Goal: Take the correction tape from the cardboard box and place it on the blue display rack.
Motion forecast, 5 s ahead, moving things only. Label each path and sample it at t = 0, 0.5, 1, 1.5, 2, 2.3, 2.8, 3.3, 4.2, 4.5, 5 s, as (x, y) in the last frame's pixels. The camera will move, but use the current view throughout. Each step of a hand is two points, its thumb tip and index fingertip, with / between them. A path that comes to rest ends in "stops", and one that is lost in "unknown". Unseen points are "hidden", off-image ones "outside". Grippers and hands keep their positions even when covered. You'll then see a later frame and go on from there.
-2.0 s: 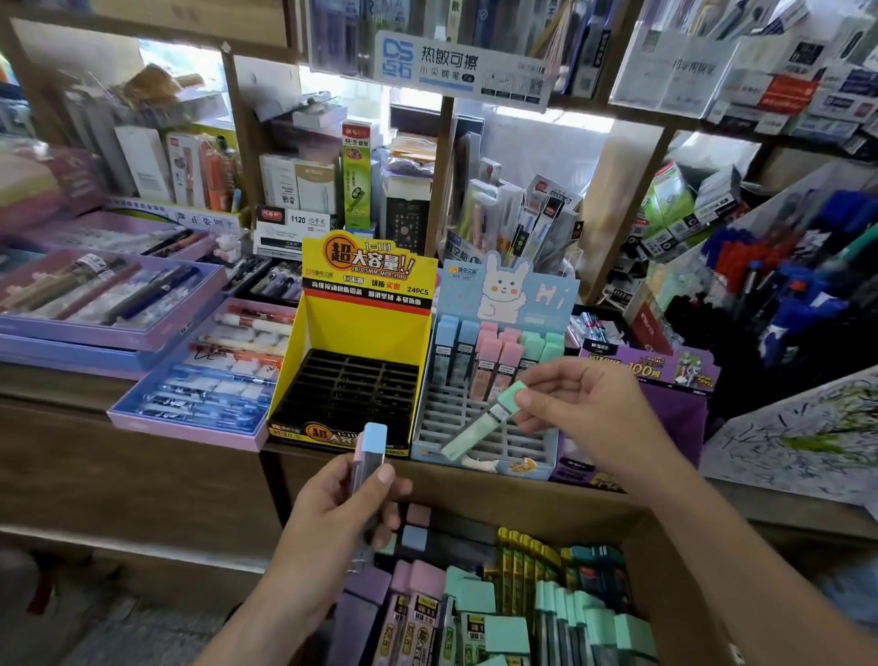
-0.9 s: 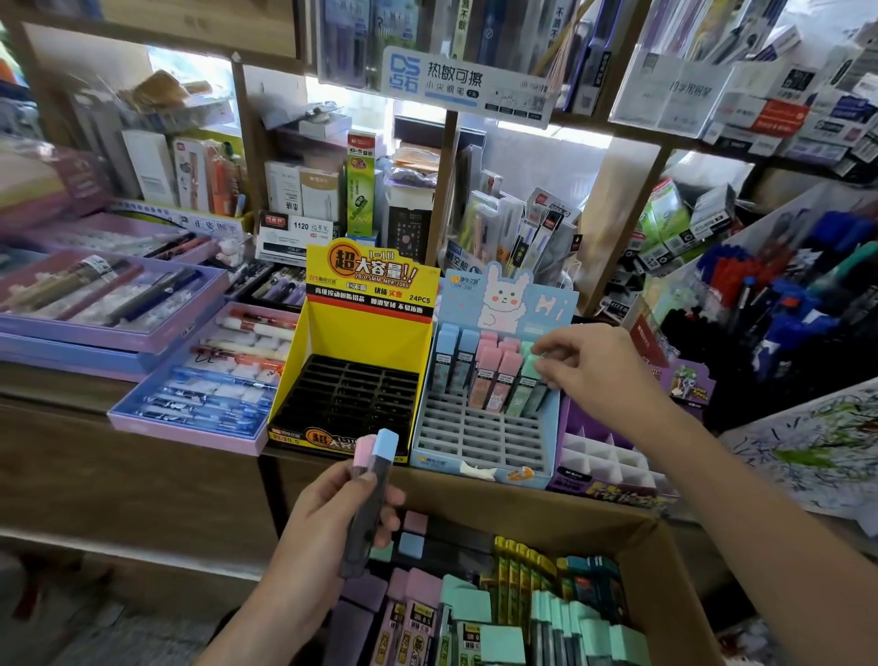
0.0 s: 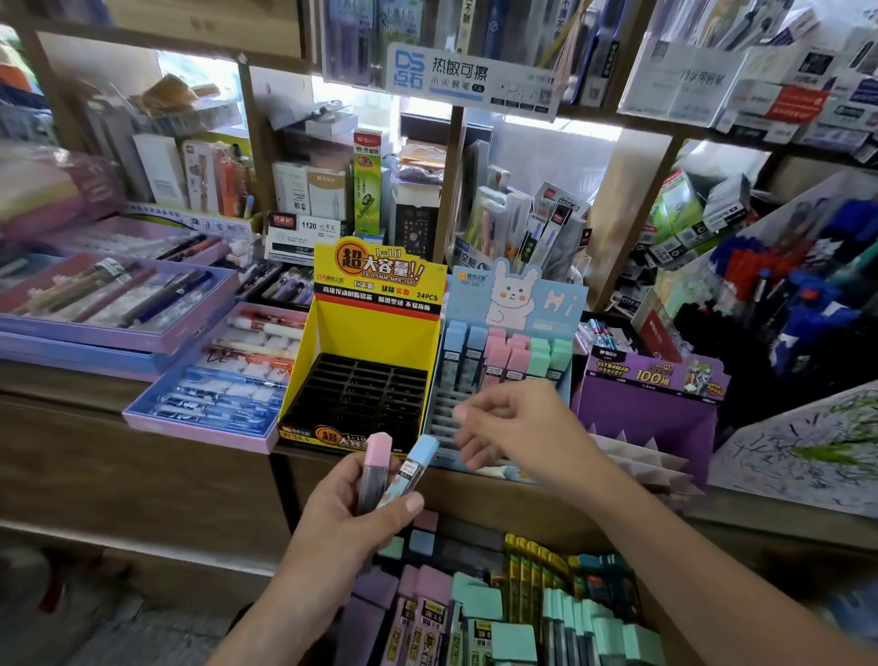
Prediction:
blue-capped slim case: (406, 477) (423, 467) (485, 360) (473, 360) (471, 359) (471, 361) (470, 360) stops
pink-capped slim case: (373, 474) (372, 474) (367, 499) (368, 499) (369, 498) (369, 500) (373, 497) (414, 490) (511, 379) (509, 382) (515, 387)
left hand: (426, 500)/(408, 474) (391, 468)/(400, 473) (367, 464)/(396, 467) (367, 465)/(395, 469) (369, 467)/(395, 470) (370, 466)/(396, 470) (379, 468)/(393, 470) (425, 474)/(419, 474) (507, 370)/(511, 367) (507, 370)/(516, 362) (512, 382)/(520, 380)
right hand: (457, 412)/(456, 422) (450, 413)/(450, 407) (496, 327)/(494, 319) (482, 331)/(482, 327) (480, 334)/(476, 328) (483, 336)/(477, 325) (481, 340)/(478, 343) (557, 507)/(551, 506) (557, 608)/(566, 603) (554, 607)/(559, 594) (554, 603)/(558, 593)

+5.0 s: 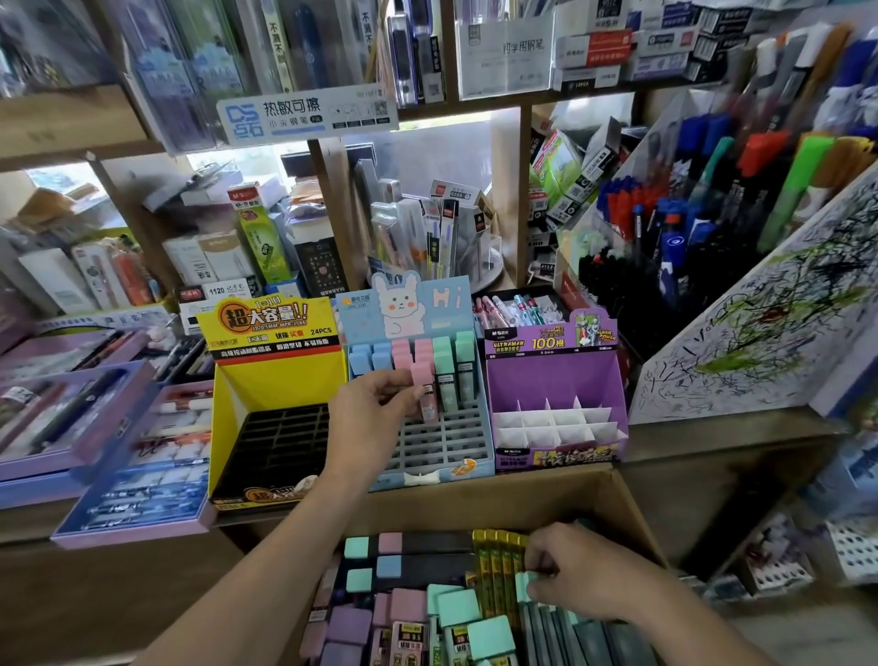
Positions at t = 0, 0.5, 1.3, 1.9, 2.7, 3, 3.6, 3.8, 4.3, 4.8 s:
blue-capped slim case: hidden hidden hidden hidden outside (405, 651) (408, 537) (411, 530) (389, 504) (358, 416)
blue-capped slim case: hidden hidden hidden hidden outside (406, 607) (354, 572) (341, 561) (309, 572) (304, 565)
green-capped slim case: hidden hidden outside outside outside (389, 638) (333, 561) (322, 582) (293, 569) (288, 563)
left hand: (420, 388)/(424, 384) (416, 403)/(410, 398) outside outside outside/(411, 664) (403, 609)/(433, 604) (349, 530)/(383, 540) (337, 536)/(372, 540) (312, 538)/(350, 538) (304, 532)/(342, 531)
right hand: (520, 586)/(524, 574) (520, 581)/(521, 567) outside outside outside (402, 631)/(376, 622) (418, 547)/(388, 532) (428, 513)/(402, 516) (407, 484)/(399, 488) (380, 382)/(375, 371)

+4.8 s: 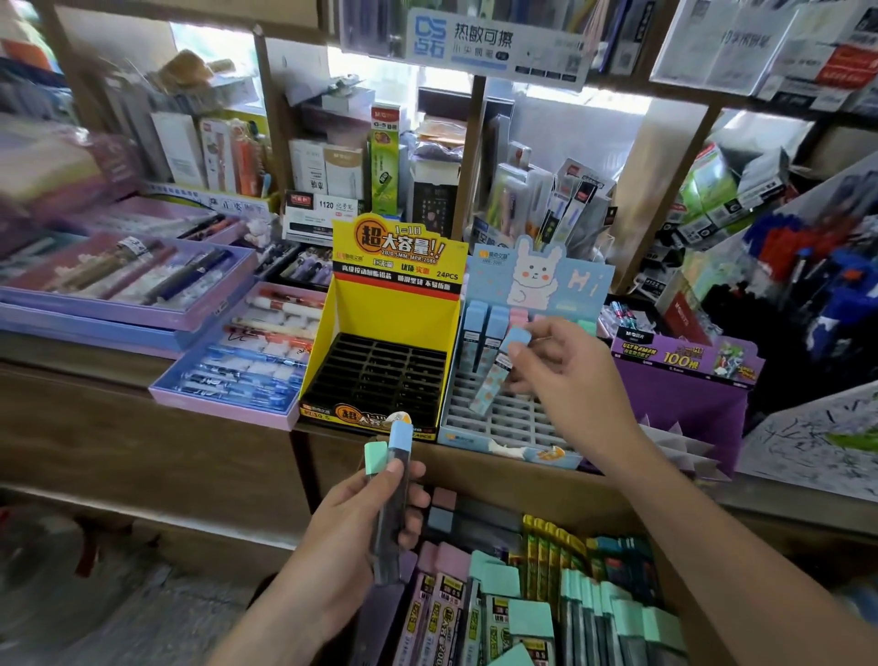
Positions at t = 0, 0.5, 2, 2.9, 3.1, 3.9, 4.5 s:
blue-capped slim case: (499, 372) (482, 343) hidden (498, 319) (498, 319) hidden hidden
blue-capped slim case: (392, 494) (389, 491) (393, 476) (426, 446) (470, 393) (496, 340) (489, 348)
left hand: (402, 464)/(429, 474) (399, 461)/(426, 470) (394, 452)/(429, 448) (391, 456)/(424, 466) (373, 450)/(422, 467) (379, 461)/(426, 464) (381, 460)/(423, 463)
right hand: (512, 345)/(513, 332) (500, 317)/(499, 311) (474, 343)/(463, 337) (450, 397)/(452, 385) (487, 358)/(492, 350) (508, 312)/(510, 305) (503, 325)/(499, 325)

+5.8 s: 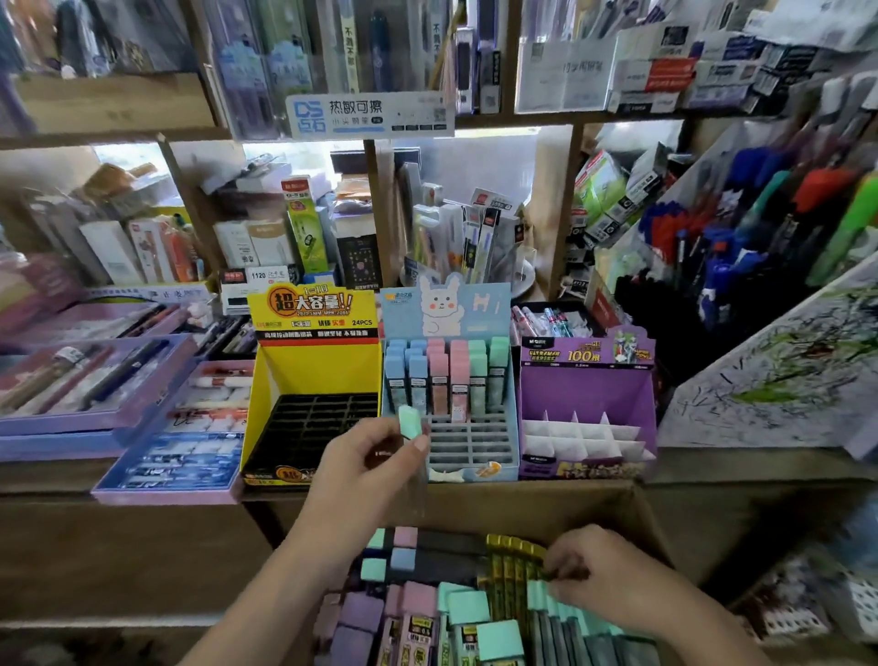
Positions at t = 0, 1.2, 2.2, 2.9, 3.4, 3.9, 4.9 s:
green-capped slim case: (414, 453) (491, 382) (493, 384) (497, 383) stops
left hand: (424, 435)/(427, 449) (493, 363)/(483, 365) (483, 358)/(508, 346) (500, 355)/(511, 345) (501, 358)/(509, 347) (443, 533)/(450, 514) outside
right hand: (539, 590)/(539, 577) (547, 587)/(545, 565) (548, 583)/(545, 562) (548, 582)/(545, 563) (545, 583)/(544, 566) (520, 613)/(508, 585) outside

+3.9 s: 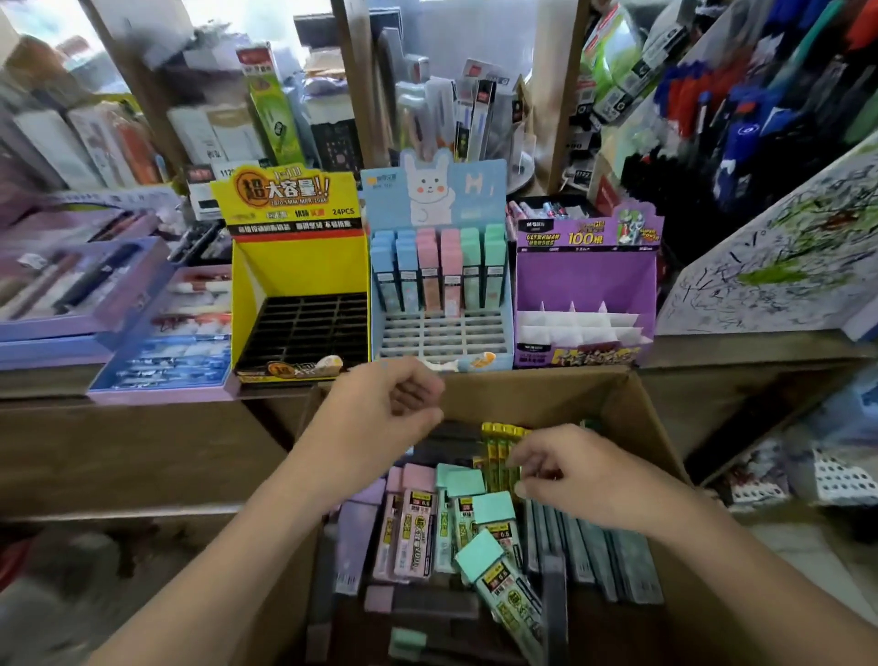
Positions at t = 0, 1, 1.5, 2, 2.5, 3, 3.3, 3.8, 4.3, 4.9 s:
green-capped slim case: hidden (436, 663) outside (446, 647) (460, 587) (443, 491) (433, 469) (451, 438) (443, 414) (466, 286)
pink-capped slim case: (421, 601) (421, 601) (421, 601) (421, 601) (429, 582) (427, 502) (407, 471) (362, 465) (355, 471) (350, 468)
green-capped slim case: hidden hidden hidden hidden (401, 561) (392, 473) (375, 443) (336, 436) (331, 439) (325, 435)
left hand: (437, 413)/(443, 396) outside/(405, 629) outside/(405, 651) outside/(411, 645) (421, 562)/(410, 515) (424, 464)/(439, 447) (400, 430)/(425, 425) (363, 429)/(381, 434) (363, 433)/(377, 441) (360, 429)/(372, 435)
right hand: (512, 483)/(501, 461) outside/(433, 624) outside/(443, 662) outside (446, 591)/(424, 577) (428, 481)/(398, 464) (418, 454)/(396, 443) (454, 410)/(427, 412) (456, 395)/(449, 377) (497, 264)/(496, 251)

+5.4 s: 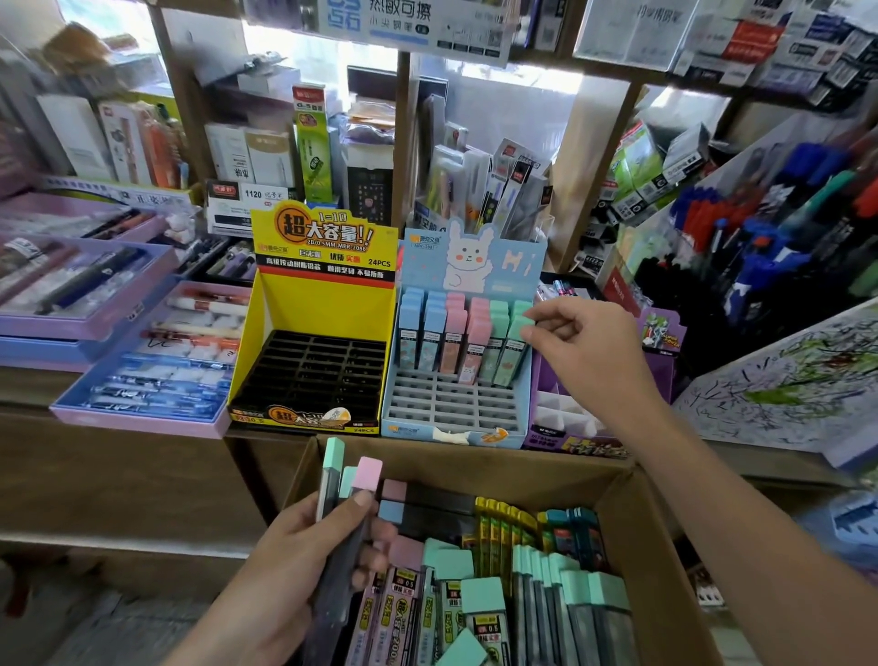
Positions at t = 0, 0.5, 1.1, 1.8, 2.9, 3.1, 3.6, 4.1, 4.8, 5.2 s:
green-capped slim case: (512, 352) (495, 355) (486, 362) stops
pink-capped slim case: (347, 538) (348, 539) (350, 534) (378, 519) (451, 342) (451, 346) (447, 339) stops
green-capped slim case: (344, 492) (344, 492) (345, 493) (349, 527) (345, 520) (346, 519) (344, 521) (345, 520) (349, 523) (355, 528)
left hand: (368, 499)/(377, 501) (368, 498)/(375, 500) (362, 505)/(381, 501) (386, 512)/(395, 500) (355, 487)/(383, 492) (355, 486)/(382, 492) (356, 490)/(386, 493) (356, 489)/(386, 493) (371, 497)/(380, 488) (381, 511)/(391, 495)
right hand: (527, 326)/(525, 315) (510, 329)/(506, 322) (504, 339)/(502, 329) (384, 461)/(400, 483) (477, 317)/(474, 309) (473, 322)/(468, 310) (460, 312)/(458, 302) (464, 319)/(455, 310) (427, 388)/(414, 379) (396, 465)/(381, 441)

